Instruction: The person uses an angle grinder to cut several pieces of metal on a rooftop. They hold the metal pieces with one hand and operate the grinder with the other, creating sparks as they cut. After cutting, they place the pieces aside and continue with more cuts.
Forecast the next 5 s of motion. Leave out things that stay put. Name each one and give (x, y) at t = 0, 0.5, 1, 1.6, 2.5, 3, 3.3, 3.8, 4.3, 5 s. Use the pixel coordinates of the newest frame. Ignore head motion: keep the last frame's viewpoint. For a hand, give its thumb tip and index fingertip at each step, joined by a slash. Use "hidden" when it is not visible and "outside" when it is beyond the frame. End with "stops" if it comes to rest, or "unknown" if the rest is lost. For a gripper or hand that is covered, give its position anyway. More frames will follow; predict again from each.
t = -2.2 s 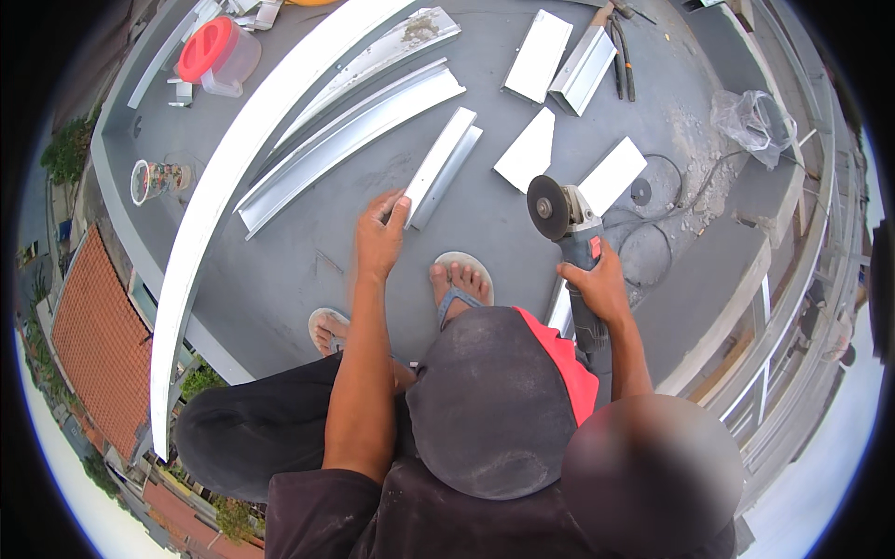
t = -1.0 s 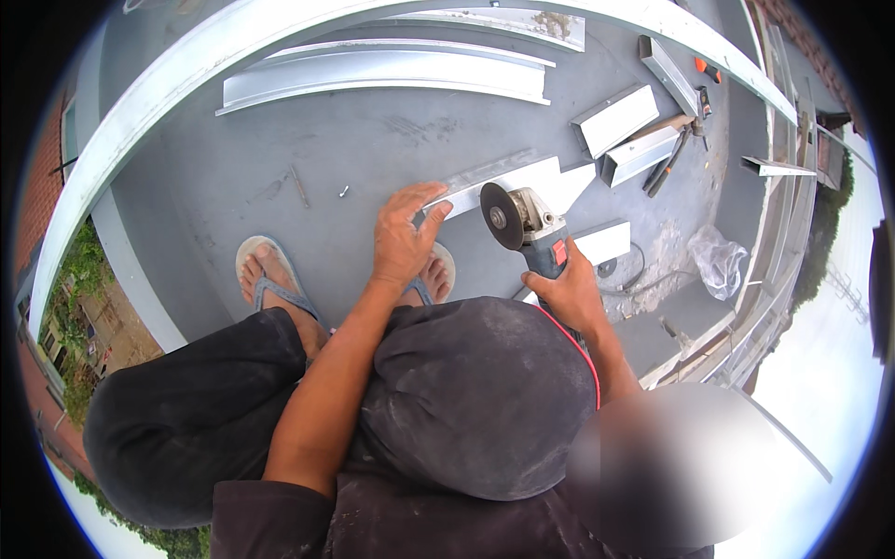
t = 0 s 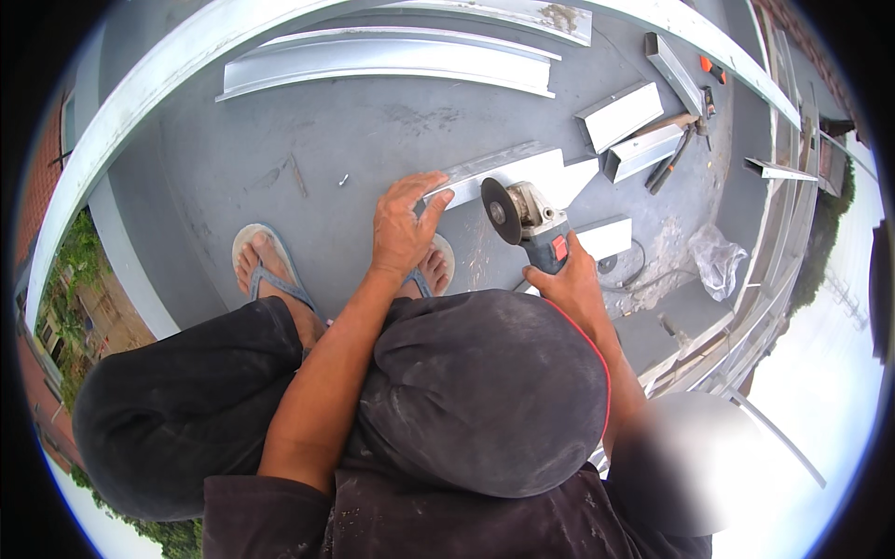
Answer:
angle grinder: (544, 242) (548, 238) (549, 236) (549, 233) (550, 223) (549, 223) (549, 223) (548, 222) (545, 210) (582, 232)
short silver metal channel: (485, 175) (483, 176) (483, 175) (484, 173) (479, 176) (479, 176) (478, 176) (478, 176) (474, 181) (498, 191)
left hand: (451, 194)/(444, 182) (453, 192)/(447, 181) (454, 189)/(446, 178) (455, 187)/(447, 178) (455, 188)/(446, 178) (455, 187)/(446, 178) (457, 187)/(448, 179) (457, 185)/(448, 177) (456, 187)/(447, 178) (460, 226)/(440, 187)
right hand: (529, 269)/(553, 244) (528, 266)/(558, 233) (529, 263)/(563, 241) (530, 259)/(558, 235) (531, 251)/(556, 225) (531, 250)/(552, 221) (530, 251)/(553, 223) (530, 251)/(551, 223) (526, 242)/(545, 211) (550, 252)/(564, 233)

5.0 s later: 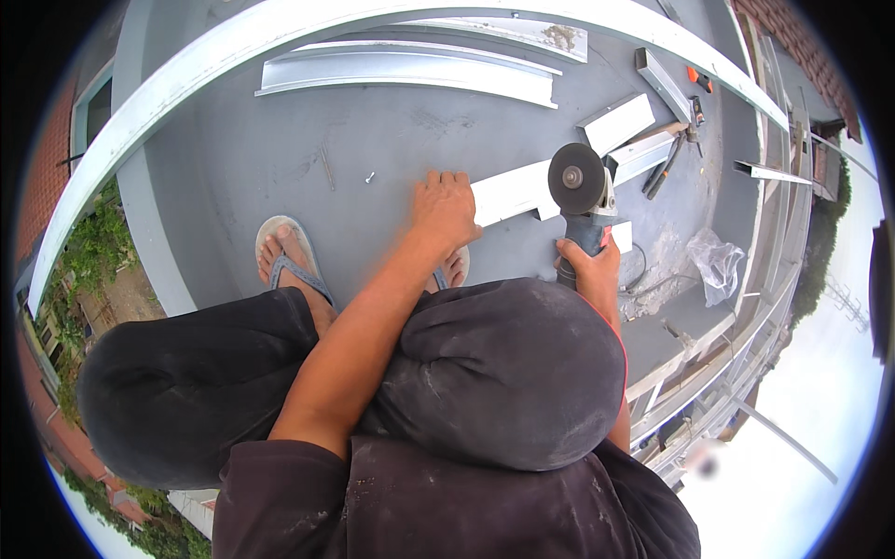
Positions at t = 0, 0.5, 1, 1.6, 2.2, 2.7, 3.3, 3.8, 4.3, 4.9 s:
angle grinder: (587, 225) (595, 270) (575, 265) (550, 255) (551, 258) (553, 257) (554, 251) stops
short silver metal channel: (509, 193) (486, 156) (500, 181) (502, 187) stops
left hand: (475, 225)/(456, 190) (477, 223)/(440, 175) (490, 233)/(458, 177) (482, 223)/(457, 207) (487, 224)/(458, 212) stops
right hand: (559, 243)/(571, 229) (570, 279)/(582, 268) (556, 281)/(575, 263) (537, 274)/(556, 260) (540, 278)/(561, 265) (541, 277)/(565, 262) (542, 271)/(563, 260) (542, 268)/(562, 255) stops

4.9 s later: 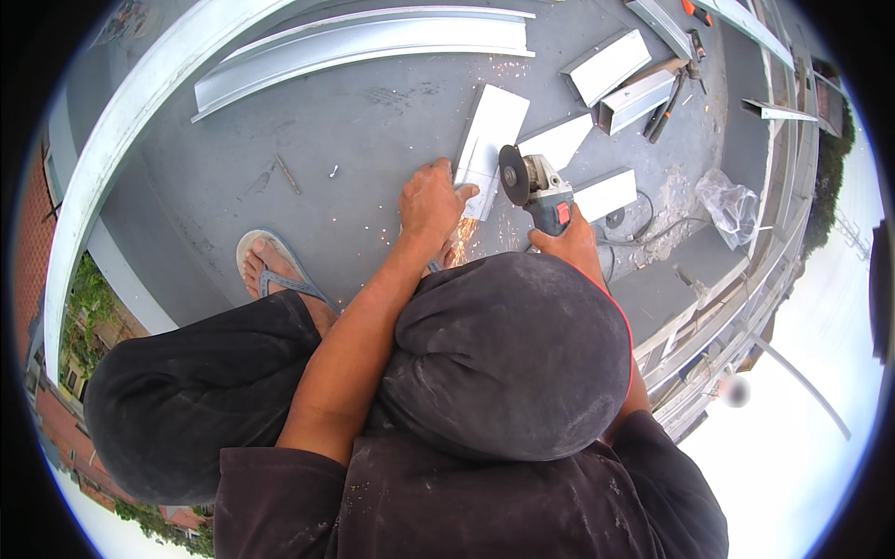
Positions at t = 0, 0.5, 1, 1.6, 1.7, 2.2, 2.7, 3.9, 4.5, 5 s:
angle grinder: (547, 207) (548, 203) (549, 198) (551, 187) (552, 185) (552, 176) (552, 174) (590, 179) (572, 208) (554, 187)
short silver metal channel: (489, 147) (490, 147) (491, 145) (489, 146) (489, 146) (488, 146) (488, 146) (487, 144) (469, 163) (463, 170)
left hand: (474, 188)/(444, 184) (475, 188)/(446, 181) (476, 189)/(447, 172) (475, 188)/(445, 183) (475, 188)/(445, 182) (476, 188)/(445, 180) (476, 188)/(446, 181) (487, 207)/(449, 170) (413, 193)/(415, 143) (419, 204)/(412, 150)
right hand: (537, 233)/(561, 213) (536, 230)/(561, 210) (537, 225)/(561, 202) (537, 214)/(562, 193) (537, 212)/(562, 191) (538, 205)/(559, 184) (537, 202)/(559, 182) (567, 199)/(579, 182) (549, 233)/(566, 208) (538, 216)/(557, 197)

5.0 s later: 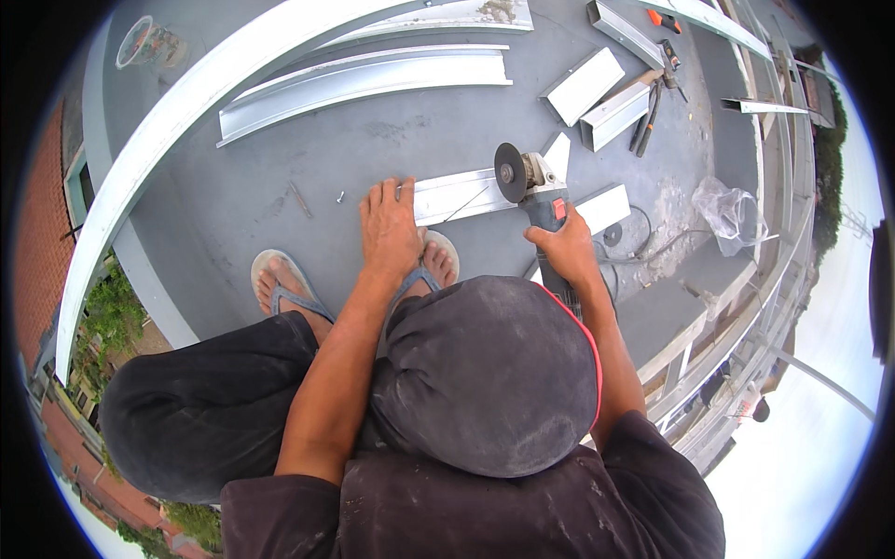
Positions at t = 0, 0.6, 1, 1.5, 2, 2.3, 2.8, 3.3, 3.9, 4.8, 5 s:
angle grinder: (545, 205) (542, 199) (544, 197) (544, 194) (543, 192) (543, 192) (543, 190) (539, 174) (570, 223) (545, 222) (544, 220)
left hand: (422, 229)/(412, 179) (431, 226)/(411, 178) (430, 226)/(412, 179) (432, 226)/(411, 178) (431, 223)/(412, 177) (432, 224)/(412, 176) (433, 223)/(413, 175) (432, 222)/(416, 177) (424, 196)/(417, 183) (408, 193)/(407, 188) (409, 193)/(408, 190)
right hand: (532, 232)/(551, 216) (534, 227)/(551, 209) (536, 223)/(554, 205) (534, 221)/(554, 201) (534, 219)/(550, 200) (535, 219)/(550, 200) (534, 217)/(550, 200) (529, 202)/(543, 188) (551, 244)/(563, 220) (532, 248)/(552, 224) (531, 247)/(552, 223)

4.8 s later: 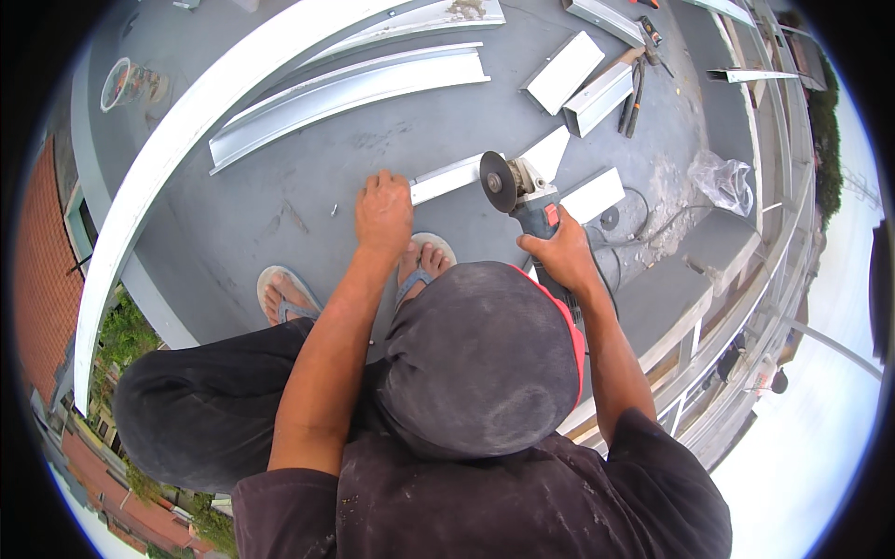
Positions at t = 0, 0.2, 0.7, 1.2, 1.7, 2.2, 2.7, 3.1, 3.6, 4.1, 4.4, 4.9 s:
angle grinder: (536, 212) (534, 211) (537, 208) (540, 207) (538, 206) (540, 199) (537, 198) (537, 193) (536, 193) (546, 195) (594, 207) (607, 244)
short silver metal channel: (449, 179) (448, 178) (448, 179) (446, 180) (447, 179) (446, 178) (443, 179) (445, 181) (443, 181) (439, 178) (384, 147) (390, 164)
pointed metal offcut: hidden hidden hidden hidden hidden hidden hidden hidden hidden hidden (467, 168) (486, 164)
left hand: (399, 198)/(398, 193) (400, 199)/(398, 195) (400, 198)/(401, 194) (404, 198)/(405, 195) (406, 196)/(407, 196) (406, 196)/(407, 194) (404, 196)/(406, 194) (407, 196)/(407, 193) (408, 195)/(409, 193) (417, 198)/(408, 187) (402, 177)/(356, 136) (482, 206)/(475, 160)
right hand: (524, 240)/(544, 214) (523, 239)/(544, 213) (526, 234)/(546, 208) (528, 236)/(546, 203) (530, 235)/(548, 203) (530, 227)/(550, 204) (529, 225)/(548, 203) (528, 221)/(546, 198) (527, 222)/(549, 199) (534, 221)/(547, 203) (573, 225)/(577, 218) (590, 252)/(588, 253)

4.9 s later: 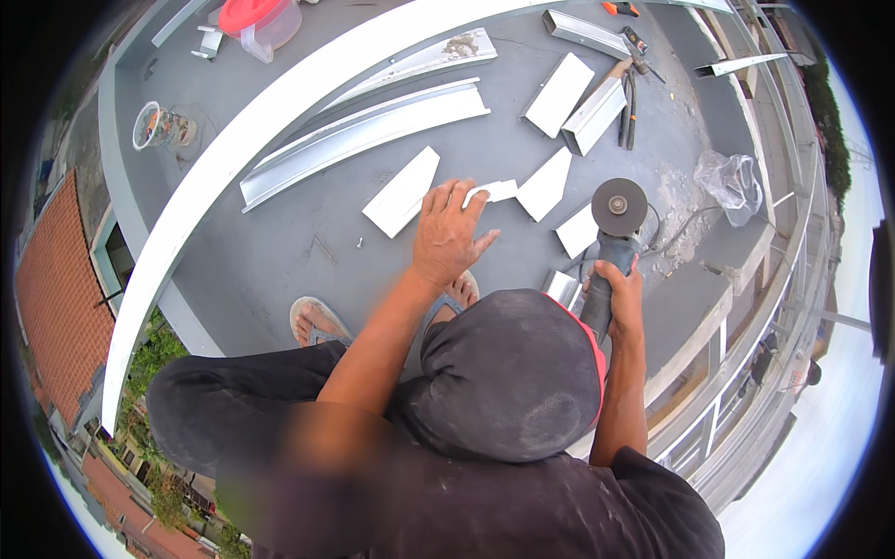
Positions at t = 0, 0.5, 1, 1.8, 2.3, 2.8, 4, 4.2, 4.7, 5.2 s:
angle grinder: (614, 253) (631, 279) (608, 257) (600, 271) (621, 300) (635, 303) (578, 222) (560, 235) (548, 235) (575, 245)
short silver metal channel: (401, 193) (401, 193) (401, 193) (408, 184) (512, 160) stops
short silver metal channel: (578, 231) (578, 231) (578, 231) (578, 231) (578, 231) (608, 218) (450, 187) (449, 189) (450, 183) (440, 197)
pointed metal offcut: (492, 191) (502, 148) outside hidden hidden hidden hidden hidden hidden hidden
left hand: (492, 231)/(480, 188) (466, 127)/(456, 128) outside/(208, 14) (414, 224)/(378, 190) (524, 210)/(505, 162) (569, 264)/(571, 219) (464, 241)/(423, 210) (455, 236)/(422, 213) (469, 237)/(423, 206) (461, 250)/(418, 222)
right hand: (598, 262)/(598, 264) (613, 286)/(621, 276) (593, 267)/(602, 257) (585, 279)/(584, 279) (605, 306)/(601, 307) (621, 309)/(617, 308) (561, 240)/(569, 228) (547, 255)/(559, 236) (533, 257)/(544, 238) (561, 264)/(572, 248)

